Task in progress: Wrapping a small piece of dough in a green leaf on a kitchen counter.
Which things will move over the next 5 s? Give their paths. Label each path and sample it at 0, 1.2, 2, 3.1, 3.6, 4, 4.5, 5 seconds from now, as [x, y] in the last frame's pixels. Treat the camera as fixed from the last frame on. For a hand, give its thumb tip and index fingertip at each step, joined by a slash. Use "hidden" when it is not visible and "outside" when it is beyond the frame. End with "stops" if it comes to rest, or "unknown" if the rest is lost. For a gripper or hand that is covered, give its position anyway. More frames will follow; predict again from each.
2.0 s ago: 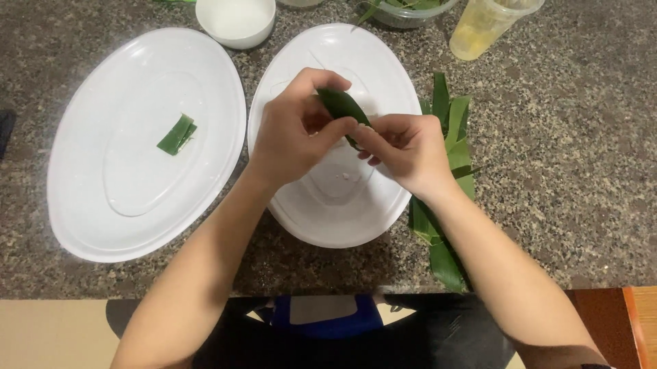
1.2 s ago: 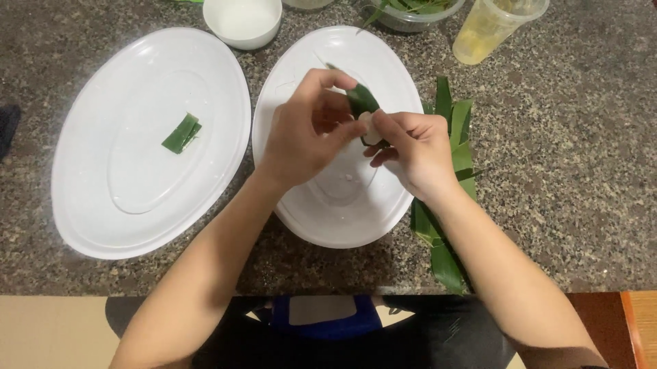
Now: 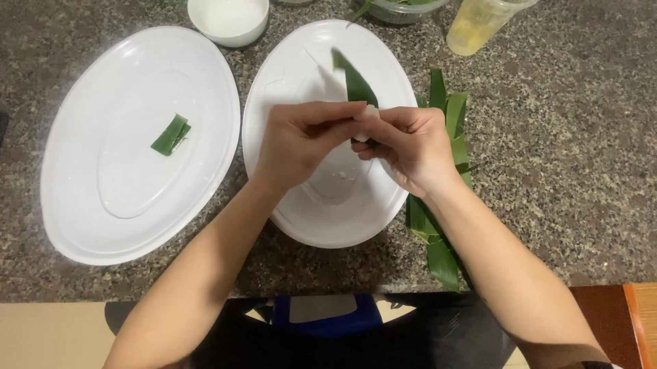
long green leaf strip: [361, 96] [398, 81] [385, 85] [364, 96] [368, 92] [356, 102] [350, 97] [354, 102]
small white dough piece: [365, 122] [396, 95] [378, 103] [361, 124] [369, 121] [363, 128] [355, 126] [361, 126]
left hand: [357, 126]/[361, 102] [335, 106]/[338, 78] [315, 113]/[323, 112] [350, 124]/[334, 105] [314, 127]/[317, 117] [351, 115]/[350, 118] [343, 109]/[343, 111] [348, 115]/[348, 118]
right hand: [368, 119]/[361, 123] [412, 88]/[402, 89] [393, 96]/[385, 101] [357, 123]/[351, 116] [364, 121]/[366, 116] [353, 132]/[362, 111] [363, 120]/[363, 100] [355, 132]/[372, 106]

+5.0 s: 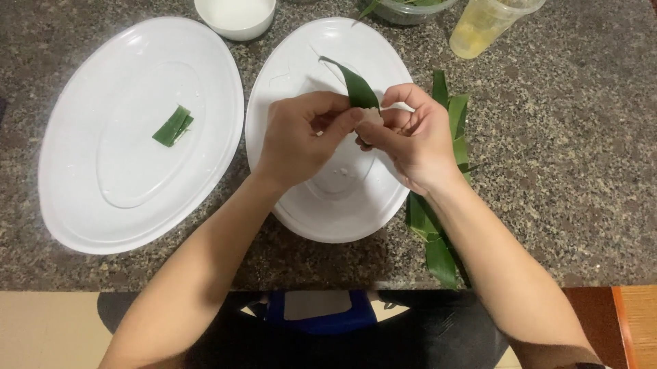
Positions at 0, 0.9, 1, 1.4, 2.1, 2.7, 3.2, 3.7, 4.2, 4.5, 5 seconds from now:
long green leaf strip: [362, 97] [344, 92] [344, 91] [351, 94] [357, 94] [361, 99] [364, 98] [360, 87] [368, 79] [368, 78] [362, 78]
small white dough piece: [369, 122] [353, 123] [351, 122] [354, 127] [357, 125] [359, 132] [360, 131] [355, 116] [364, 107] stops
left hand: [357, 110]/[357, 113] [346, 101]/[340, 115] [345, 100]/[337, 114] [353, 107]/[344, 118] [350, 107]/[351, 110] [357, 115]/[358, 113] [352, 120]/[356, 113] [345, 111]/[351, 104] [360, 132]/[363, 101] [363, 130]/[363, 106] [362, 127]/[362, 108]
right hand: [362, 128]/[379, 103] [363, 123]/[366, 94] [368, 123]/[369, 96] [369, 129]/[373, 102] [368, 120]/[379, 104] [357, 120]/[367, 103] [364, 119]/[371, 104] [362, 127]/[364, 110] [374, 122]/[385, 110] [373, 122]/[386, 111] [368, 122]/[381, 106]

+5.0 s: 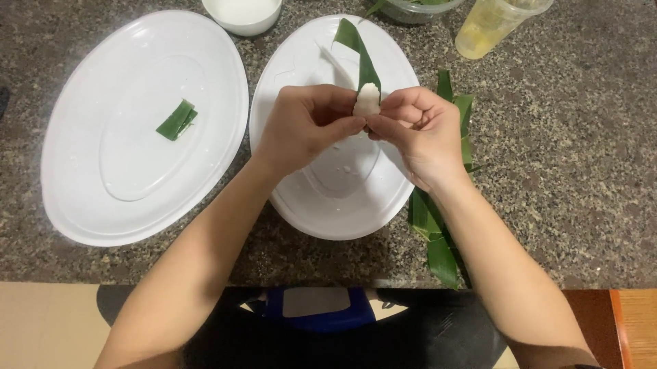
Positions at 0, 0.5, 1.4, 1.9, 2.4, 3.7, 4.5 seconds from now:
long green leaf strip: [369, 75] [363, 75] [376, 81] [370, 88] [375, 93] [366, 100] [373, 98]
small white dough piece: [366, 101] [364, 100] [372, 105] [371, 111] [372, 114] [361, 121] [361, 123]
left hand: [368, 124]/[369, 105] [360, 122]/[360, 107] [362, 122]/[365, 109] [354, 126]/[362, 116] [371, 136]/[371, 104] [358, 134]/[341, 126] [352, 120]/[333, 112]
right hand: [373, 119]/[387, 104] [371, 121]/[383, 93] [372, 123]/[389, 87] [364, 130]/[384, 85] [367, 127]/[387, 84] [366, 131]/[378, 77] [366, 123]/[381, 74]

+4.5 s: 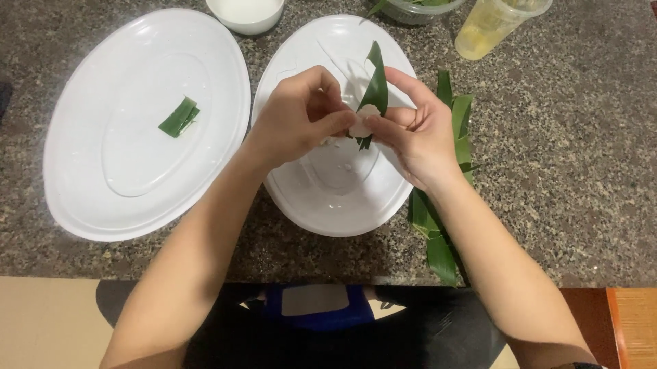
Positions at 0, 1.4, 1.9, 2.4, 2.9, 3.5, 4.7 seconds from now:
long green leaf strip: [375, 96] [384, 92] [382, 95] [415, 79] [385, 90] [374, 98] [374, 101]
small white dough piece: [363, 121] [369, 117] [365, 119] [390, 101] [367, 119] [360, 129] [365, 134]
left hand: [354, 117]/[336, 109] [364, 118]/[335, 105] [353, 117]/[333, 102] [335, 123]/[331, 113] [356, 101]/[343, 103] [358, 113]/[338, 103] [366, 115]/[356, 105]
right hand: [368, 121]/[383, 73] [374, 116]/[381, 76] [373, 124]/[372, 81] [408, 93]/[408, 89] [386, 104]/[376, 102] [377, 110]/[386, 126] [376, 114]/[367, 107]

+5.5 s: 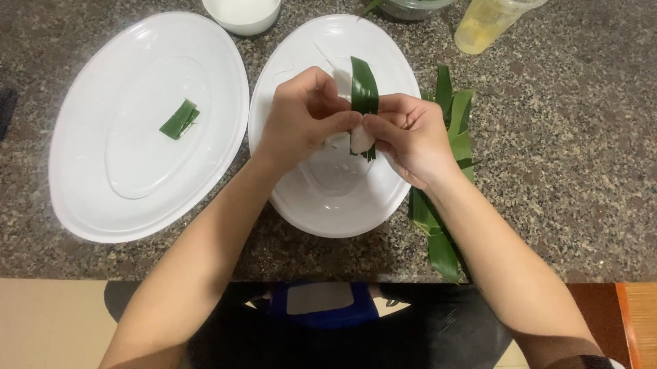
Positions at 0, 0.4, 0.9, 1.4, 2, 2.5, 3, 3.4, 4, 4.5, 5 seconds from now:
long green leaf strip: [364, 103] [359, 98] [358, 103] [363, 99] [367, 99] [366, 99] [365, 99] [366, 101] [379, 95] [395, 91] [389, 90]
small white dough piece: [361, 135] [358, 126] [358, 132] [361, 128] [366, 129] [364, 130] [364, 130] [363, 131] [377, 123] [387, 121] [375, 122]
left hand: [361, 119]/[334, 107] [354, 108]/[336, 106] [360, 120]/[328, 107] [351, 107]/[340, 101] [359, 109]/[336, 94] [354, 112]/[330, 90] [353, 111]/[323, 90] [353, 113]/[333, 91] [362, 121]/[364, 114] [364, 112]/[369, 93] [375, 117]/[380, 100]
right hand: [367, 120]/[363, 108] [364, 121]/[366, 99] [360, 127]/[355, 107] [364, 119]/[360, 97] [369, 116]/[364, 104] [370, 116]/[366, 102] [368, 116]/[369, 102] [367, 119]/[363, 105] [381, 101]/[378, 95] [387, 101]/[390, 88] [383, 103]/[385, 86]

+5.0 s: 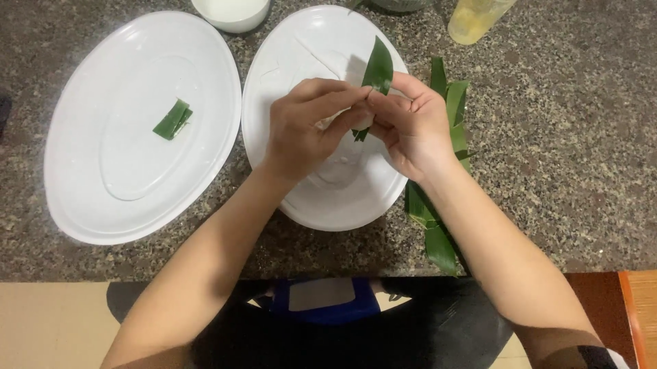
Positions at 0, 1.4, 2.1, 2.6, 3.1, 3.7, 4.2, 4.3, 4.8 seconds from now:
long green leaf strip: [376, 82] [375, 83] [384, 85] [379, 82] [380, 85] [367, 96] [374, 93] [372, 92] [362, 88]
small white dough piece: [363, 115] [363, 118] [365, 120] [362, 111] [367, 118] [360, 139] [360, 129] [358, 128] [355, 125]
left hand: [362, 110]/[367, 92] [362, 114]/[371, 93] [371, 120]/[373, 86] [366, 112]/[367, 79] [368, 111]/[371, 92] [370, 128]/[368, 121] [361, 118]/[368, 110] [356, 109]/[360, 108] [356, 106]/[354, 100]
right hand: [371, 96]/[373, 78] [381, 100]/[378, 74] [372, 100]/[381, 78] [375, 98]/[376, 78] [381, 112]/[366, 80] [355, 124]/[377, 122] [366, 119]/[365, 94] [364, 117]/[361, 92] [365, 105]/[364, 91]

